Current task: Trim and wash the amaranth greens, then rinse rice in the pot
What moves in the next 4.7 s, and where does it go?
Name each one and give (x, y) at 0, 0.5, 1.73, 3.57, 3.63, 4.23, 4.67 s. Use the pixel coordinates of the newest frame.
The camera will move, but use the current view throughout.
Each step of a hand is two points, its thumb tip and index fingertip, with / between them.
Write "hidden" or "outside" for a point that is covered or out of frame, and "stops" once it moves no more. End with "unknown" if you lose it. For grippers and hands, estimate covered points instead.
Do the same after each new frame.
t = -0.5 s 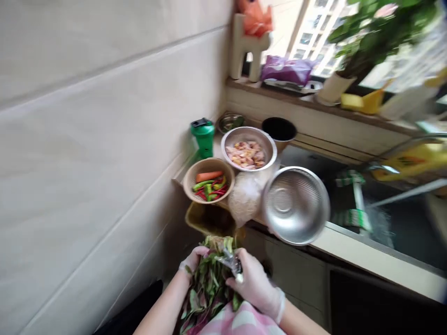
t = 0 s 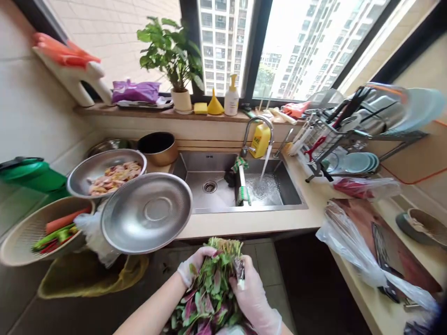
bunch of amaranth greens: (211, 291) (270, 193) (269, 183) (264, 191) stops
white-handled kitchen shears: (240, 274) hidden (315, 195) (317, 201) stops
left hand: (216, 255)/(217, 259) (277, 161)/(280, 162) (257, 176)/(257, 170) (258, 191)/(257, 189) (260, 189)/(258, 186) (259, 190)/(259, 187) (264, 194)/(266, 192)
right hand: (236, 279)/(236, 264) (289, 171)/(291, 168) (313, 194)/(321, 190) (273, 188)/(273, 187) (271, 186)/(273, 188) (273, 188)/(270, 187) (279, 188)/(277, 189)

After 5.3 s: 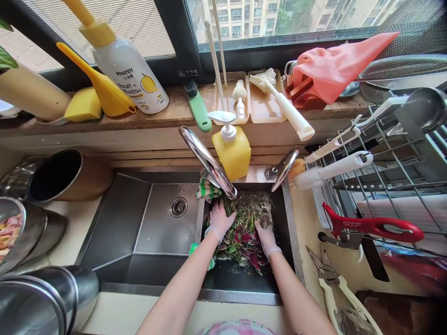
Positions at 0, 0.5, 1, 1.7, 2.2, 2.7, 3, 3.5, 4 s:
white-handled kitchen shears: (331, 281) (331, 281) (331, 281) (331, 281) (324, 274) (333, 281) (315, 286) (264, 270) (262, 269)
left hand: (235, 215)/(226, 204) (230, 219)/(233, 219) (233, 233)/(234, 218) (246, 227)/(253, 211) (243, 234)/(248, 229) (244, 224)/(245, 231) (242, 229)/(245, 229) (245, 229)/(246, 232) (245, 234)/(246, 237)

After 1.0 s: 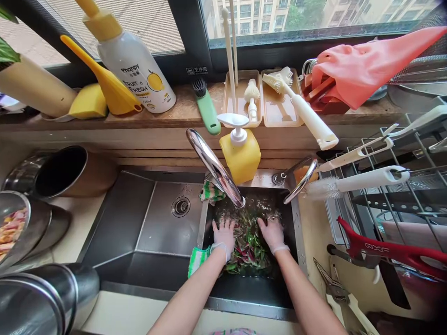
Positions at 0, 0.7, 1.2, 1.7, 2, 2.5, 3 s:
white-handled kitchen shears: (339, 296) (339, 296) (332, 290) (341, 297) (322, 303) (267, 280) (266, 278)
left hand: (235, 238)/(237, 222) (250, 234)/(258, 217) (247, 240)/(252, 235) (248, 230)/(249, 237) (246, 235)/(249, 234) (248, 235)/(250, 238) (249, 241)/(250, 243)
right hand: (258, 222)/(261, 216) (262, 234)/(261, 230) (323, 292)/(324, 276) (346, 327)/(362, 303) (315, 325)/(307, 294) (264, 276)/(260, 282) (258, 273)/(258, 280)

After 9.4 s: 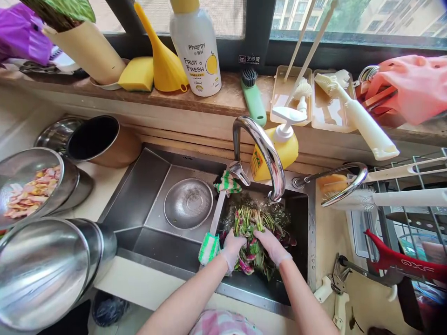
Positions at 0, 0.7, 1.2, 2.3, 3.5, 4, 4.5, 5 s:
left hand: (249, 237)/(242, 228) (246, 242)/(239, 222) (246, 236)/(243, 225) (243, 227)/(242, 224) (244, 227)/(241, 223) (241, 221)/(242, 222) (240, 226)/(235, 218) (237, 232)/(236, 225)
right hand: (252, 227)/(250, 226) (259, 225)/(267, 218) (260, 228)/(262, 225) (251, 231)/(254, 221) (253, 231)/(254, 219) (250, 226)/(256, 219) (257, 225)/(260, 217) (256, 237)/(257, 227)

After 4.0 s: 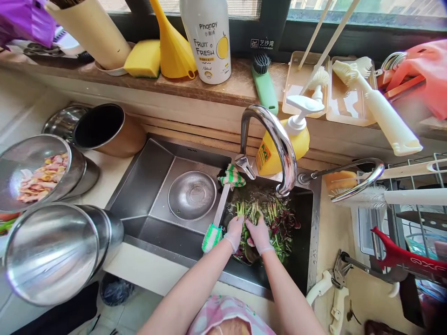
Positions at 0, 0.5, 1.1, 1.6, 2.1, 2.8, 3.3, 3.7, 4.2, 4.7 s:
left hand: (244, 216)/(245, 217) (243, 221)/(238, 213) (240, 226)/(239, 219) (244, 219)/(244, 220) (249, 217)/(248, 217) (253, 240)/(251, 228) (253, 241)/(253, 229) (251, 237)/(250, 228) (250, 237)/(249, 231) unknown
right hand: (253, 221)/(258, 215) (259, 221)/(263, 213) (259, 232)/(259, 223) (245, 228)/(251, 218) unknown

